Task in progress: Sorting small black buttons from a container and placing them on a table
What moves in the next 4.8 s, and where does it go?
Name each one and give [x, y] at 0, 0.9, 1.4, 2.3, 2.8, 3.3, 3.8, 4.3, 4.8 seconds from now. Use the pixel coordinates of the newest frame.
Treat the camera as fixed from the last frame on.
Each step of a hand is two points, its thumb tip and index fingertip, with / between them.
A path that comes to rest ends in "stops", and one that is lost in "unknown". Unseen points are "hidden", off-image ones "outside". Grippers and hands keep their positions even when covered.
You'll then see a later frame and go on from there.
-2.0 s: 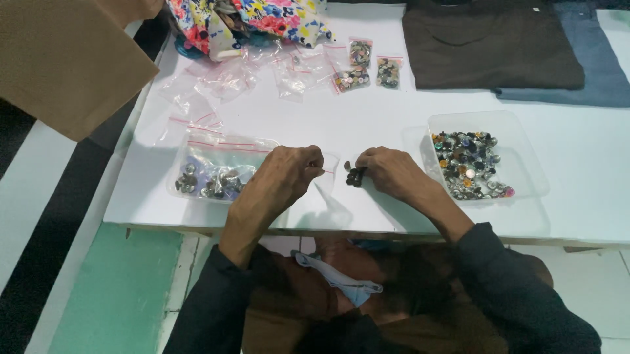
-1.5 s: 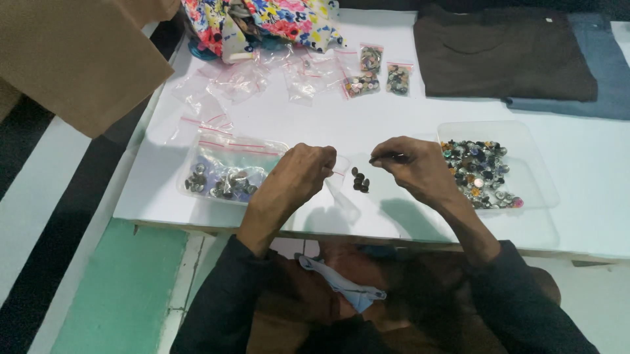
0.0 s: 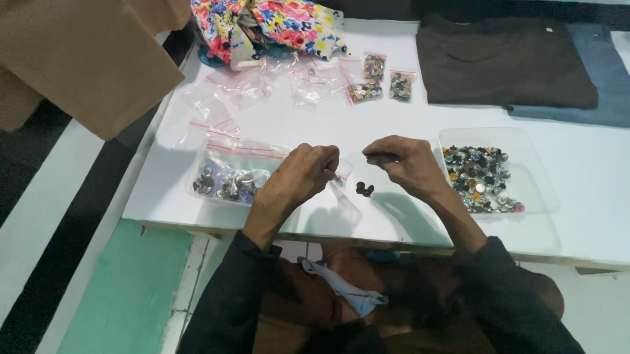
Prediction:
small dark button: [360, 189] [360, 189] [360, 189] [360, 189] [354, 190] [358, 163] hidden hidden hidden
left hand: [329, 173]/[330, 172] [331, 172]/[331, 170] [332, 173]/[331, 171] [333, 174]/[332, 173] [325, 169]/[322, 168] [331, 174]/[329, 172] [335, 172]/[333, 171] [349, 175]/[346, 168] [353, 170]/[349, 173]
right hand: [373, 160]/[366, 150] [373, 190]/[366, 183] [368, 185]/[361, 181] [361, 167]/[355, 156] [360, 190]/[354, 178] [360, 167]/[353, 157] [343, 183]/[350, 142] [358, 181]/[352, 161] [365, 178]/[359, 161]

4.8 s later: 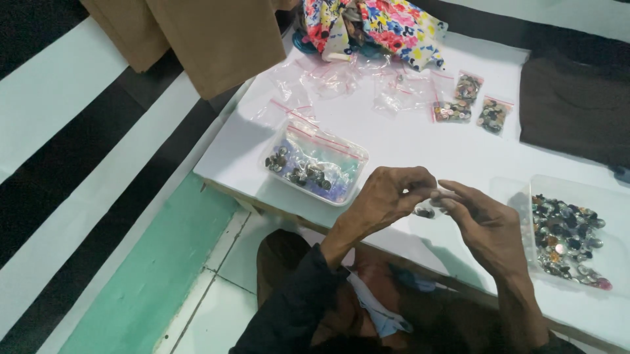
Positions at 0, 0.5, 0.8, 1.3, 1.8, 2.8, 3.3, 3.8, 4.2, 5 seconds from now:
small clear zip bag: [425, 205] [347, 167] [339, 171] [333, 174] [331, 173] [341, 165] [356, 165] [368, 166] stops
left hand: [437, 192]/[431, 193] [349, 152]/[352, 147] [346, 158]/[349, 146] [336, 163]/[339, 142] [332, 166]/[338, 146] [329, 160]/[341, 139] [331, 152]/[342, 139] [331, 153]/[337, 139] [484, 192]/[491, 181] [515, 214]/[531, 214]
right hand: [446, 203]/[443, 183] [348, 175]/[369, 146] [335, 189]/[334, 171] [323, 210]/[333, 170] [314, 203]/[327, 168] [321, 198]/[333, 166] [329, 198]/[341, 167] [337, 207]/[361, 166] [501, 207]/[518, 185] [561, 233]/[557, 223]

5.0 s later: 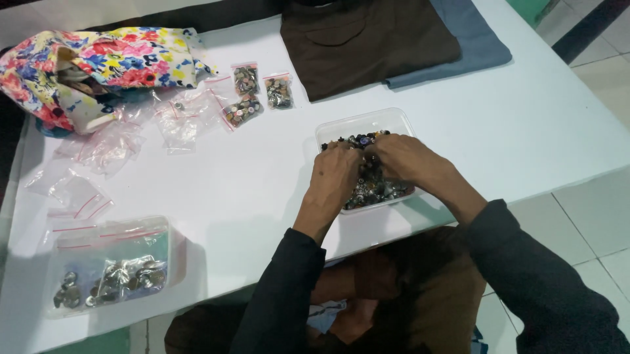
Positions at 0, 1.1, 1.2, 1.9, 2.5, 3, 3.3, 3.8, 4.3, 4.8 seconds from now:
left hand: [350, 167]/[360, 159] [354, 149]/[363, 133] [364, 150]/[368, 141] [355, 155]/[360, 147] [359, 157]/[366, 151] [351, 149]/[356, 143] [347, 144]/[350, 138] [345, 144]/[349, 139] [351, 141]/[352, 137] [349, 146]/[351, 143]
right hand: [382, 164]/[377, 156] [379, 152]/[368, 147] [374, 153]/[362, 145] [384, 162]/[371, 156] [376, 151]/[369, 149] [379, 155]/[358, 143] [393, 159]/[388, 157] [374, 153]/[365, 148] [377, 141]/[364, 138] [380, 141]/[368, 131]

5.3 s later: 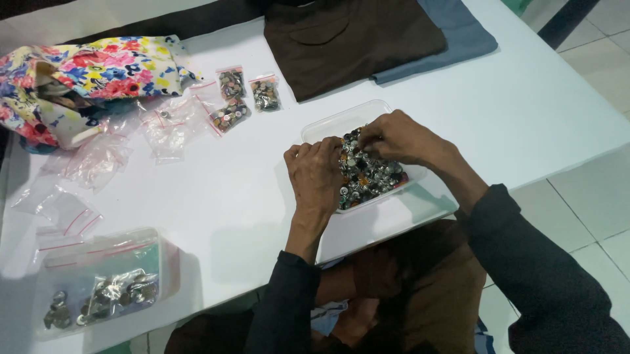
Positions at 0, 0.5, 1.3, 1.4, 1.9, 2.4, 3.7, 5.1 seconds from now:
small dark button: hidden [347, 145] [251, 210] [242, 213] [249, 213] stops
small dark button: hidden [353, 147] [254, 210] [248, 215] [254, 212] [255, 211] [263, 210] [263, 210]
left hand: [337, 150]/[340, 147] [341, 152]/[346, 147] [248, 215]/[244, 211] [238, 218]/[237, 215] [247, 218]/[246, 211] [251, 223]/[244, 205] [320, 148]/[334, 135] [325, 162]/[329, 131]
right hand: [366, 147]/[358, 145] [356, 149]/[348, 145] [260, 210]/[254, 210] [254, 213]/[251, 214] [257, 216]/[253, 208] [258, 215]/[257, 198] [361, 161]/[344, 154] [347, 166]/[344, 164]

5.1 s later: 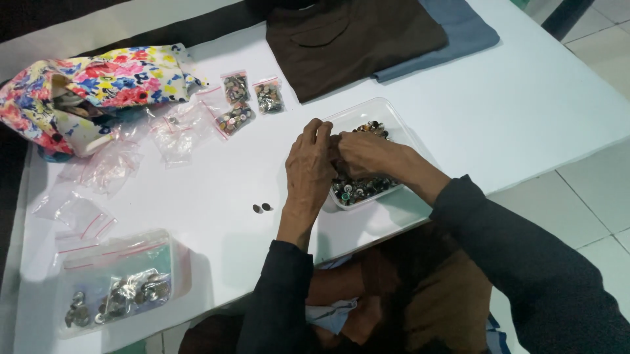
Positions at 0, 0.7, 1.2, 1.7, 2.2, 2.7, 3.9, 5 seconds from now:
left hand: [327, 158]/[329, 128] [330, 148]/[339, 136] [328, 145]/[338, 135] [346, 154]/[345, 138] [343, 155]/[348, 148] stops
right hand: [348, 162]/[346, 161] [372, 151]/[361, 149] [362, 158]/[355, 154] [354, 144]/[348, 142] [360, 136]/[353, 134] [371, 154]/[366, 149] [369, 152]/[366, 150] [366, 158]/[367, 154]

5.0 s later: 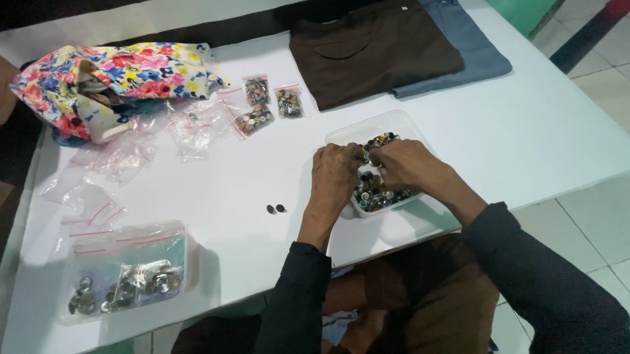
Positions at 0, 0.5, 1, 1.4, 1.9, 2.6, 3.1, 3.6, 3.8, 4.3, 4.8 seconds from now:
small dark button: hidden [362, 151] [354, 150] [275, 225] [266, 223] [265, 220] stops
small dark button: hidden [369, 152] [359, 151] [283, 220] [279, 220] stops
left hand: [356, 163]/[359, 157] [359, 161]/[363, 155] [352, 154]/[355, 152] [275, 227]/[273, 225] [266, 227]/[261, 217] [267, 222]/[261, 211] [270, 224]/[262, 210] [273, 230]/[252, 209] [274, 231]/[252, 210] [352, 175]/[363, 161] [353, 175]/[361, 157]
right hand: [380, 170]/[380, 166] [374, 155]/[367, 150] [362, 158]/[356, 144] [291, 218]/[283, 218] [284, 223]/[284, 208] [280, 219]/[282, 205] [281, 217]/[283, 204] [285, 219]/[284, 199] [306, 227]/[303, 212] [369, 161]/[366, 164] [377, 174]/[367, 169]

